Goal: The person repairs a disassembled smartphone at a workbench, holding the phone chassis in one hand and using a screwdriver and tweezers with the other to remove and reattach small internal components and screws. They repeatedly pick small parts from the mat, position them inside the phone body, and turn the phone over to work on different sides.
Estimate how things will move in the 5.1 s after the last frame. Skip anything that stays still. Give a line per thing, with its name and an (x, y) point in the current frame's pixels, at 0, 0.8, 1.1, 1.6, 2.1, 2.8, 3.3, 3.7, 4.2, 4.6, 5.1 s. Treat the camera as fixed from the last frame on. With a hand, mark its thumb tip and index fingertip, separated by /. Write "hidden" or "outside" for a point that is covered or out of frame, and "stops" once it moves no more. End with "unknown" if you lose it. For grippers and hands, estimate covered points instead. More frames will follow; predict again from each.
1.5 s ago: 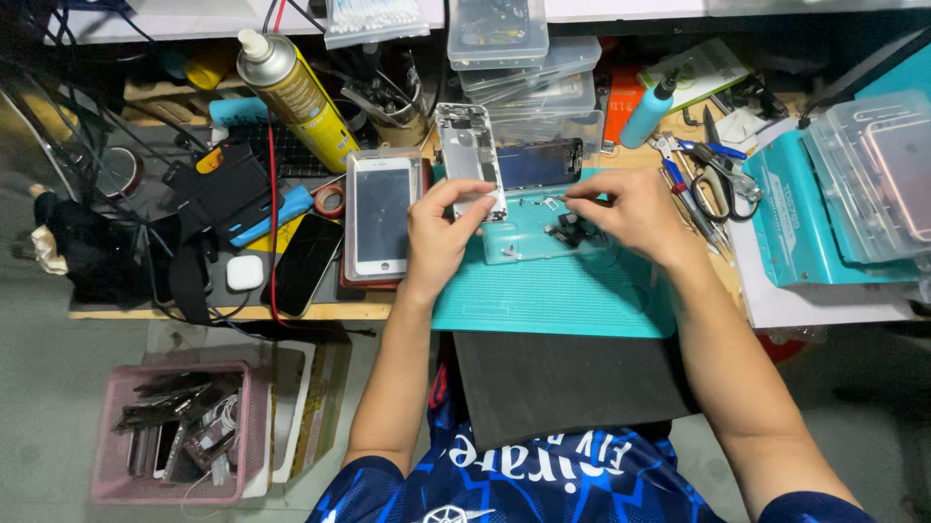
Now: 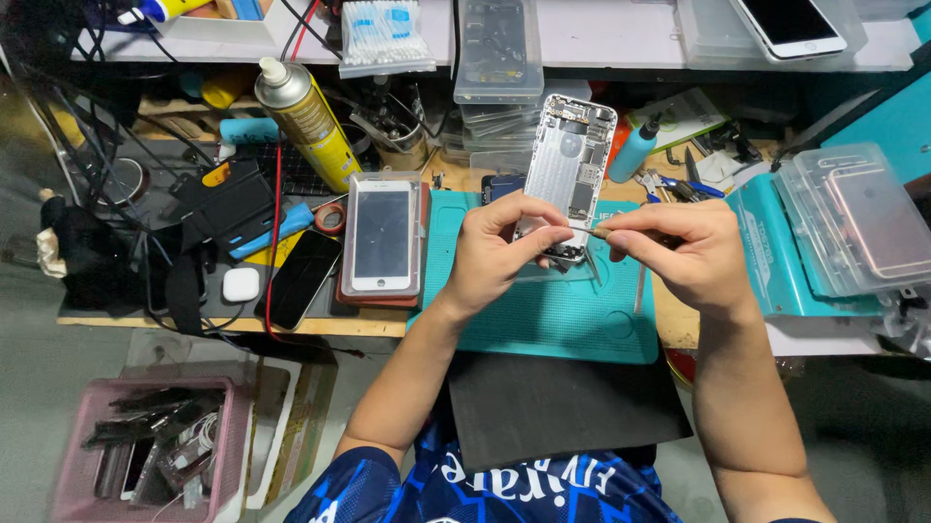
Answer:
open silver phone chassis: (567, 174) (561, 178) (558, 179) (557, 180) (558, 184) (555, 185) (546, 186) (547, 170) (544, 188) stops
metal tweezers: (634, 237) (635, 239) (634, 238) (633, 239) (633, 240) (628, 240) (627, 231) (631, 214) (584, 244) (570, 246) (573, 247)
tiny metal bracket: (577, 228) (574, 234) (574, 232) (573, 234) (575, 237) (570, 236) (565, 223) (579, 193) (539, 232) (525, 238) (527, 238)
left hand: (562, 235)/(563, 226) (558, 237)/(562, 230) (556, 236)/(560, 229) (556, 236)/(560, 231) (557, 240)/(563, 235) (557, 240)/(560, 230) (556, 239)/(548, 185) (546, 198)/(530, 146) (498, 152)/(582, 159) stops
right hand: (618, 236)/(610, 224) (610, 242)/(605, 225) (609, 242)/(604, 225) (607, 241)/(604, 228) (606, 250)/(604, 231) (597, 247)/(597, 229) (602, 237)/(604, 221) (623, 224)/(625, 204) (574, 250)/(568, 228) (559, 252)/(553, 234) (559, 254)/(553, 234)

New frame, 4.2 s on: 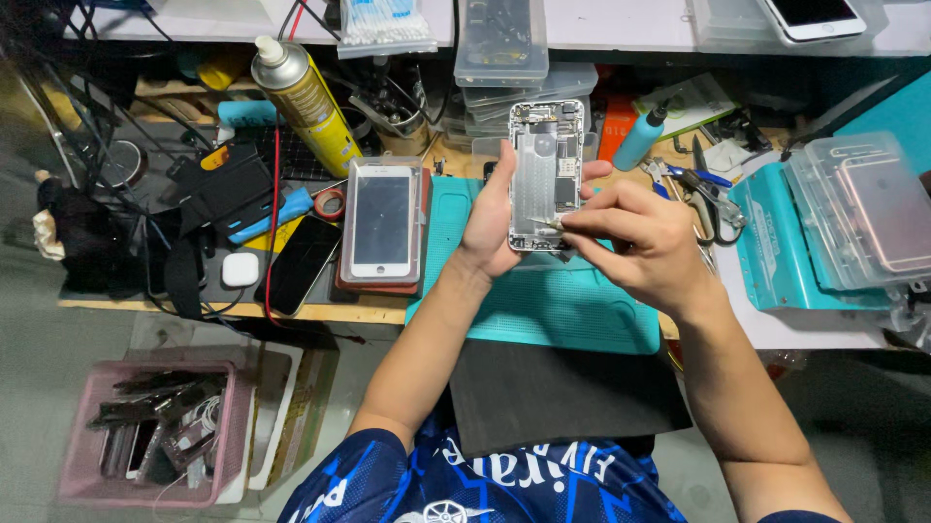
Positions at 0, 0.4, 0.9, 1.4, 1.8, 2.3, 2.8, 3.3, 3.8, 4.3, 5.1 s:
open silver phone chassis: (545, 174) (550, 174) (551, 175) (546, 196) (557, 200) (552, 195) (549, 196) (551, 203) (552, 210) (551, 211) (540, 211)
metal tweezers: (585, 232) (570, 234) (573, 235) (629, 205) (640, 213) (632, 215) (629, 215) (631, 222) (626, 232) stops
tiny metal bracket: (540, 219) (525, 225) (527, 225) (580, 183) (588, 187) (579, 195) (575, 197) (574, 203) (572, 216) stops
left hand: (499, 137)/(585, 144) (501, 136)/(583, 144) (501, 136)/(581, 147) (541, 187)/(541, 144) (569, 203)/(566, 183) (564, 198)/(561, 186) (560, 195)/(558, 187) (556, 206)/(555, 196) (555, 217)/(555, 208) (555, 219)/(555, 207) (529, 191)/(534, 155)
right hand: (575, 238)/(569, 216) (560, 240)/(554, 221) (560, 242)/(554, 221) (605, 202)/(608, 178) (615, 212)/(622, 188) (609, 216)/(613, 194) (605, 216)/(609, 195) (607, 223)/(614, 198) (605, 233)/(610, 211) stops

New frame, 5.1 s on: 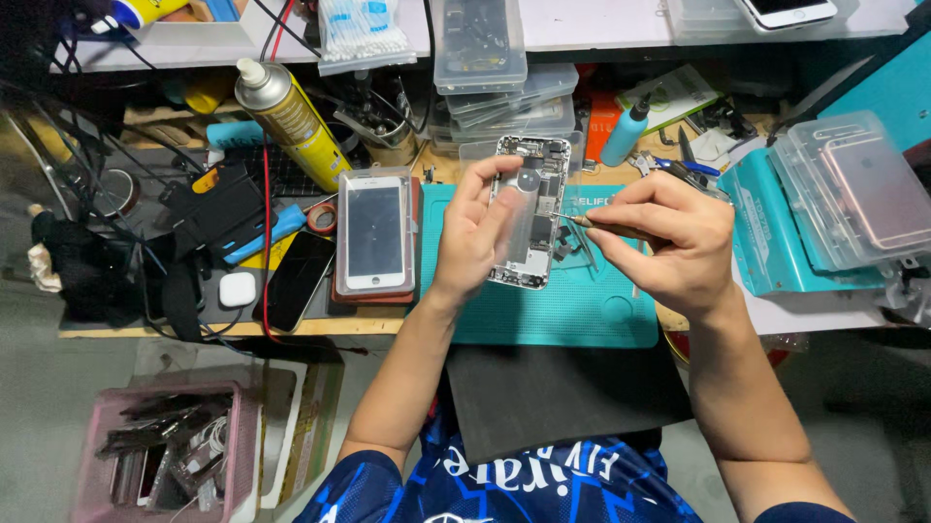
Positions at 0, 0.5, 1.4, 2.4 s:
open silver phone chassis: (527, 212) (509, 168) (510, 167) (519, 176)
metal tweezers: (612, 228) (556, 236) stops
tiny metal bracket: (557, 215) (507, 226) (507, 231) (505, 236)
left hand: (514, 194)/(517, 157) (469, 165)/(484, 128) (469, 163)/(483, 125) (480, 164)/(501, 126)
right hand: (593, 231)/(594, 208) (538, 240)/(535, 221) (538, 244)/(534, 225) (540, 248)/(530, 223)

